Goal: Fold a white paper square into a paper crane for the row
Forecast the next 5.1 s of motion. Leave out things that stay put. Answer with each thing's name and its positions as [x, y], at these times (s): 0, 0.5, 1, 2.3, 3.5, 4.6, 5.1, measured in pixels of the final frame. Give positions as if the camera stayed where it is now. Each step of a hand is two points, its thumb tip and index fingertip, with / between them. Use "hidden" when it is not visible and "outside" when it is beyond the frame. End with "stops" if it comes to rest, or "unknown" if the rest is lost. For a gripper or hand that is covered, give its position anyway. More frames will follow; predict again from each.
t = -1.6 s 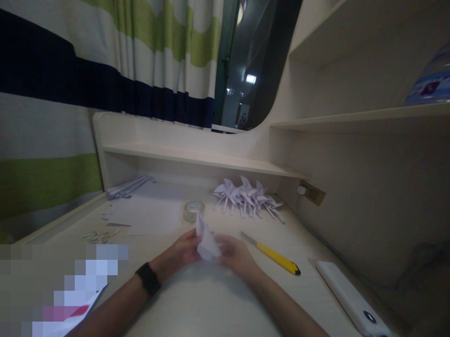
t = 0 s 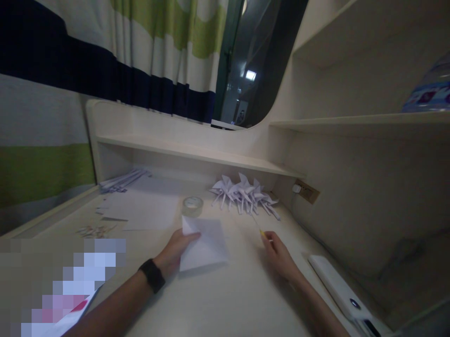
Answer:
white paper square: [203, 242] [213, 253] [222, 276] [221, 277] [219, 277] [218, 272] [218, 273]
yellow utility knife: [266, 242] [261, 267] [261, 281] [291, 319] [264, 293] [252, 290] [252, 288]
left hand: [205, 234]/[206, 231] [213, 242]/[212, 235] [220, 294]/[230, 267] [215, 292]/[220, 272] [217, 287]/[221, 269] [220, 291]/[230, 270] [216, 293]/[222, 263]
right hand: [262, 238]/[260, 238] [239, 262]/[238, 253] [238, 277]/[239, 273] [280, 307]/[276, 303] [259, 299]/[244, 284] [257, 297]/[245, 290] [255, 295]/[243, 287]

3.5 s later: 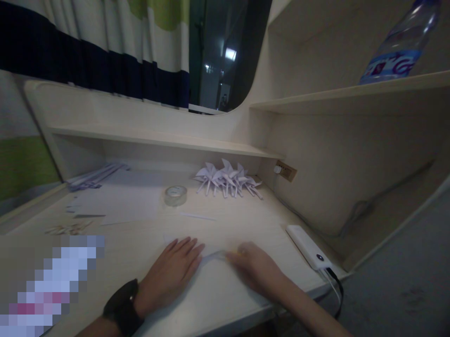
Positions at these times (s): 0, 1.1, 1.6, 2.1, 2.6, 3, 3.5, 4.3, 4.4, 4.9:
white paper square: [203, 254] [202, 250] [203, 251] [202, 251] [203, 251] [201, 252] [182, 281] [191, 246] [193, 245] [192, 252]
yellow utility knife: [243, 259] [233, 261] [232, 259] [232, 258] [235, 261] [265, 250] [260, 256] [239, 258] [236, 258] [222, 253]
left hand: [201, 261]/[205, 247] [205, 265]/[213, 247] [202, 267]/[206, 241] [201, 268]/[205, 240] [202, 267]/[205, 240] [202, 266]/[204, 240] [202, 255]/[195, 250] [182, 224]/[178, 225] [182, 224]/[177, 225] [176, 262]/[165, 272]
right hand: [241, 266]/[227, 256] [238, 265]/[228, 261] [237, 264]/[227, 259] [236, 263]/[227, 258] [240, 266]/[230, 258] [270, 255]/[260, 243] [255, 242]/[246, 240] [238, 264]/[230, 257] [236, 265]/[228, 259] [226, 255]/[224, 256]

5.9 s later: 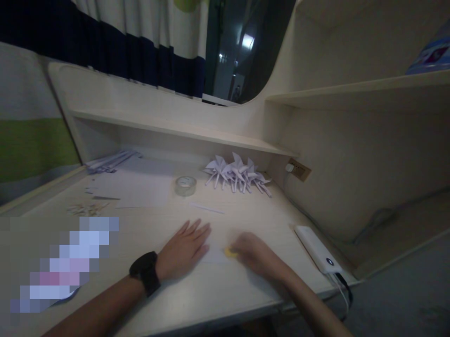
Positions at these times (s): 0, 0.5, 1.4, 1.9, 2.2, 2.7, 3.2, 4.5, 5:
white paper square: [210, 253] hidden hidden [206, 245] [203, 245] [199, 235] [200, 225] [208, 232] [207, 234]
yellow utility knife: [233, 254] [239, 261] [241, 262] [264, 247] [263, 243] [261, 242] [277, 245] stops
right hand: [239, 255]/[231, 251] [249, 266]/[239, 262] [247, 260]/[238, 261] [268, 250]/[257, 244] [267, 247]/[258, 241] [266, 245]/[257, 239] [215, 214]/[209, 216] [229, 228]/[230, 225] [228, 232]/[228, 228]

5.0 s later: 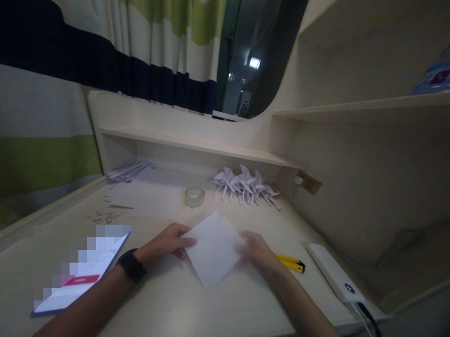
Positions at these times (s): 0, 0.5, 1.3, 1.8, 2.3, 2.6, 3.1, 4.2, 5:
white paper square: [214, 248] [210, 256] [204, 263] [214, 264] [220, 271] [217, 272] [217, 269] [214, 265] [214, 264]
yellow utility knife: [285, 261] [285, 261] [285, 261] [285, 261] [272, 260] [277, 267] [276, 298] [256, 287] [254, 280]
left hand: [199, 241]/[199, 244] [189, 240]/[195, 239] [200, 233]/[200, 233] [216, 279]/[225, 255] [215, 284]/[227, 263] [217, 290]/[226, 262] [218, 281]/[227, 261] [219, 282]/[230, 266] [218, 284]/[229, 267]
right hand: [236, 247]/[235, 243] [240, 252]/[234, 247] [231, 252]/[232, 256] [249, 249]/[248, 252] [271, 260]/[269, 258] [274, 269]/[275, 267] [284, 312]/[260, 288] [258, 298]/[244, 288] [260, 293]/[246, 281]

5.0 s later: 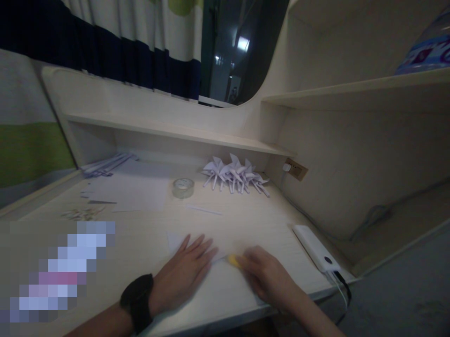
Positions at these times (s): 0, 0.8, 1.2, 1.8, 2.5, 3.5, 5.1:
white paper square: [205, 251] [208, 252] [208, 252] [207, 253] [206, 255] [190, 237] [195, 247]
yellow utility knife: [240, 263] [240, 260] [241, 260] [242, 259] [263, 253] [247, 276] [216, 244]
left hand: [210, 268]/[220, 252] [207, 271]/[213, 243] [207, 272]/[211, 242] unknown
right hand: [250, 273]/[236, 263] [248, 270]/[239, 266] [250, 273]/[238, 264] [254, 279]/[237, 262] [267, 266]/[259, 249] [240, 265]/[232, 248] [223, 245]/[220, 244]

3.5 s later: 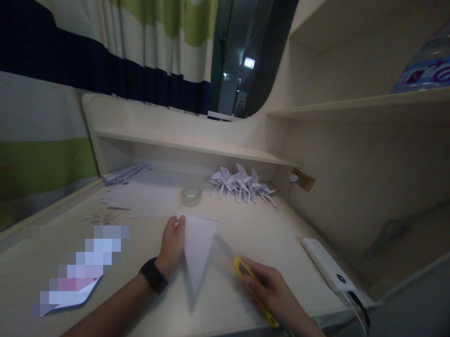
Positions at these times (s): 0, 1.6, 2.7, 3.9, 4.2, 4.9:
white paper square: [197, 245] [201, 255] [212, 257] [210, 254] stops
yellow utility knife: [247, 277] [225, 250] [229, 257] [230, 261] [229, 261] [238, 259]
left hand: [188, 216]/[185, 224] [192, 267]/[202, 254] [208, 255]/[216, 240] [206, 253]/[214, 240] stops
right hand: [244, 276]/[237, 259] [228, 255]/[226, 254] [234, 260]/[228, 253] [237, 265]/[229, 258] [236, 264]/[230, 261] [242, 260]/[236, 258]

